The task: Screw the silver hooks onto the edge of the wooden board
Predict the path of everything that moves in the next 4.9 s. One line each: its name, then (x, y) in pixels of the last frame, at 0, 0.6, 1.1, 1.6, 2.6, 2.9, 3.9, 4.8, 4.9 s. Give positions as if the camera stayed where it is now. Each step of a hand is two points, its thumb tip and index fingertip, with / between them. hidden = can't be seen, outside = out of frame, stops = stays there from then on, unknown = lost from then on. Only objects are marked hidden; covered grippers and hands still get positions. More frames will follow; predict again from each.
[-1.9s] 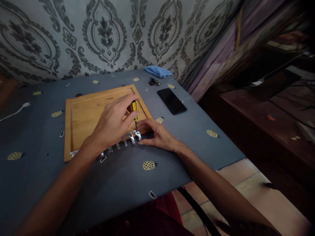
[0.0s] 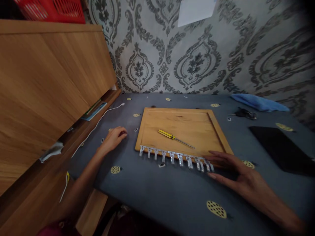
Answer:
yellow and black screwdriver: (174, 138) (174, 138) (174, 138) (174, 138) (174, 138) (174, 138) (174, 136) (181, 136) (185, 134)
left hand: (125, 134)/(127, 135) (125, 138)/(126, 142) (133, 133)/(131, 131) (171, 141)/(170, 142) (217, 160)/(220, 156) (212, 160)/(216, 160) (174, 136)/(174, 133) (181, 136)/(176, 131) (186, 132)/(182, 127)
right hand: (207, 169)/(208, 153) (208, 174)/(208, 152) (209, 174)/(209, 151) (209, 174)/(209, 152) (208, 174)/(210, 150) (209, 174)/(212, 147) (214, 175)/(213, 153) (213, 176)/(209, 166) (212, 176)/(208, 166)

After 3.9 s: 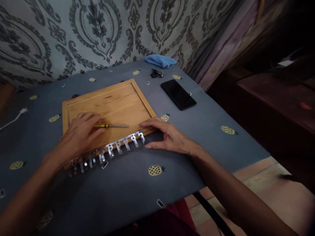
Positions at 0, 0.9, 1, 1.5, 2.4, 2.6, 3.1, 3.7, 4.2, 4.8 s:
yellow and black screwdriver: (106, 126) (103, 127) (102, 125) (121, 127) (132, 126) (135, 122) (137, 119) stops
left hand: (104, 127)/(106, 121) (101, 128)/(96, 123) (101, 122)/(94, 119) (122, 126)/(118, 123) (133, 123)/(132, 115) (135, 119)/(136, 105) (137, 117)/(142, 104) (134, 118)/(144, 103) (138, 116)/(149, 104) (140, 115)/(149, 102)
right hand: (144, 147)/(138, 126) (144, 147)/(141, 139) (144, 147)/(140, 139) (144, 147)/(140, 138) (144, 147)/(140, 139) (144, 146)/(140, 139) (145, 140)/(142, 137) (140, 136)/(138, 135) stops

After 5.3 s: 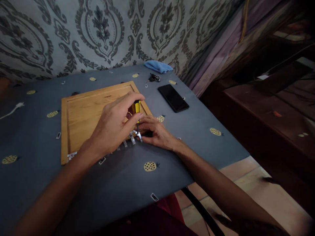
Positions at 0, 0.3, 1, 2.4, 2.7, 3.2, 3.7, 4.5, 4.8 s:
left hand: (139, 113)/(146, 101) (138, 112)/(146, 101) (139, 113)/(147, 102) (140, 111)/(153, 100) stops
right hand: (138, 137)/(133, 132) (141, 149)/(132, 129) (138, 144)/(133, 133) (137, 145)/(131, 132) (138, 148)/(133, 131) (138, 145)/(134, 134) stops

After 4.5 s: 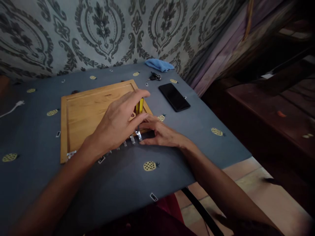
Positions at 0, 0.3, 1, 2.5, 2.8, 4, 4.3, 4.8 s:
left hand: (141, 111)/(152, 97) (137, 112)/(154, 99) (137, 114)/(153, 102) (137, 111)/(153, 96) (136, 111)/(151, 96) (142, 112)/(153, 102) (145, 114)/(153, 104) (136, 110)/(152, 96)

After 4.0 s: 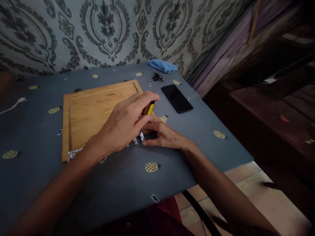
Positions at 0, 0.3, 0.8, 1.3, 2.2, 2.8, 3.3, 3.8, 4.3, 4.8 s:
left hand: (146, 112)/(159, 103) (150, 115)/(158, 105) (141, 111)/(159, 96) (141, 112)/(158, 100) (146, 113)/(159, 103) (141, 112)/(157, 99) (139, 112)/(152, 100) (139, 112)/(154, 103) (142, 119)/(146, 95) (146, 143)/(137, 130)
right hand: (140, 144)/(136, 134) (140, 145)/(135, 133) (140, 144)/(137, 135) (140, 144)/(137, 135) (140, 144)/(136, 134) (140, 144)/(137, 134) (141, 144)/(136, 132) (143, 135)/(138, 116) (137, 120)/(136, 109) (141, 120)/(141, 114)

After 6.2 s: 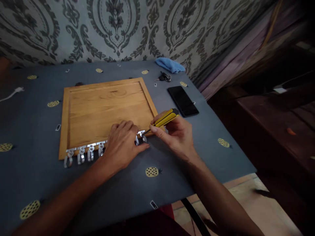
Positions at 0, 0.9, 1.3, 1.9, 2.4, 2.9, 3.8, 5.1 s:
yellow and black screwdriver: (157, 124) (152, 121) (156, 121) (156, 125) (154, 121) (151, 116) (158, 119) (147, 118)
right hand: (149, 126)/(153, 123) (152, 122)/(144, 115) (153, 122)/(158, 118) (148, 128)/(156, 124) (151, 121)/(147, 113) (146, 115)/(145, 112) (157, 115)/(154, 113) (141, 119)/(147, 120)

